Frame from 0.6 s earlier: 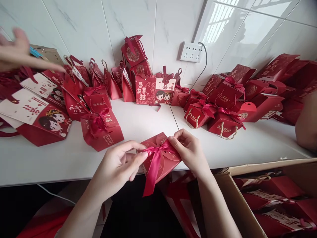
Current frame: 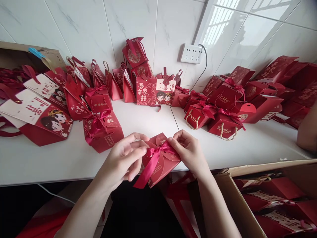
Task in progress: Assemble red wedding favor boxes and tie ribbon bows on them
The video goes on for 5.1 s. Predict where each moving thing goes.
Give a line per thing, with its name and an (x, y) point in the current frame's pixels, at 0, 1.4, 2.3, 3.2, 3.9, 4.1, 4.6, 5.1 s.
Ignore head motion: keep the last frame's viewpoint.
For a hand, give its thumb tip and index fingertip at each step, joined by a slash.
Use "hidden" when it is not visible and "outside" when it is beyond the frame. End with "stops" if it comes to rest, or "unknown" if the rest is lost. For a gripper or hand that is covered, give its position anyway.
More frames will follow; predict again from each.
crimson satin ribbon: (157, 153) (156, 154) (157, 155) (163, 151) stops
left hand: (150, 147)/(148, 146) (145, 154)/(145, 153) (140, 155)/(136, 170) (144, 149)/(136, 161) (158, 150)/(160, 154) (159, 150)/(160, 154) (159, 150)/(159, 153) (160, 150)/(159, 150)
right hand: (168, 137)/(173, 145) (168, 138)/(173, 145) (173, 138)/(177, 148) (146, 188)/(141, 167) (167, 186)/(158, 192) (168, 189)/(161, 198) (207, 164)/(192, 159) (198, 144)/(191, 154)

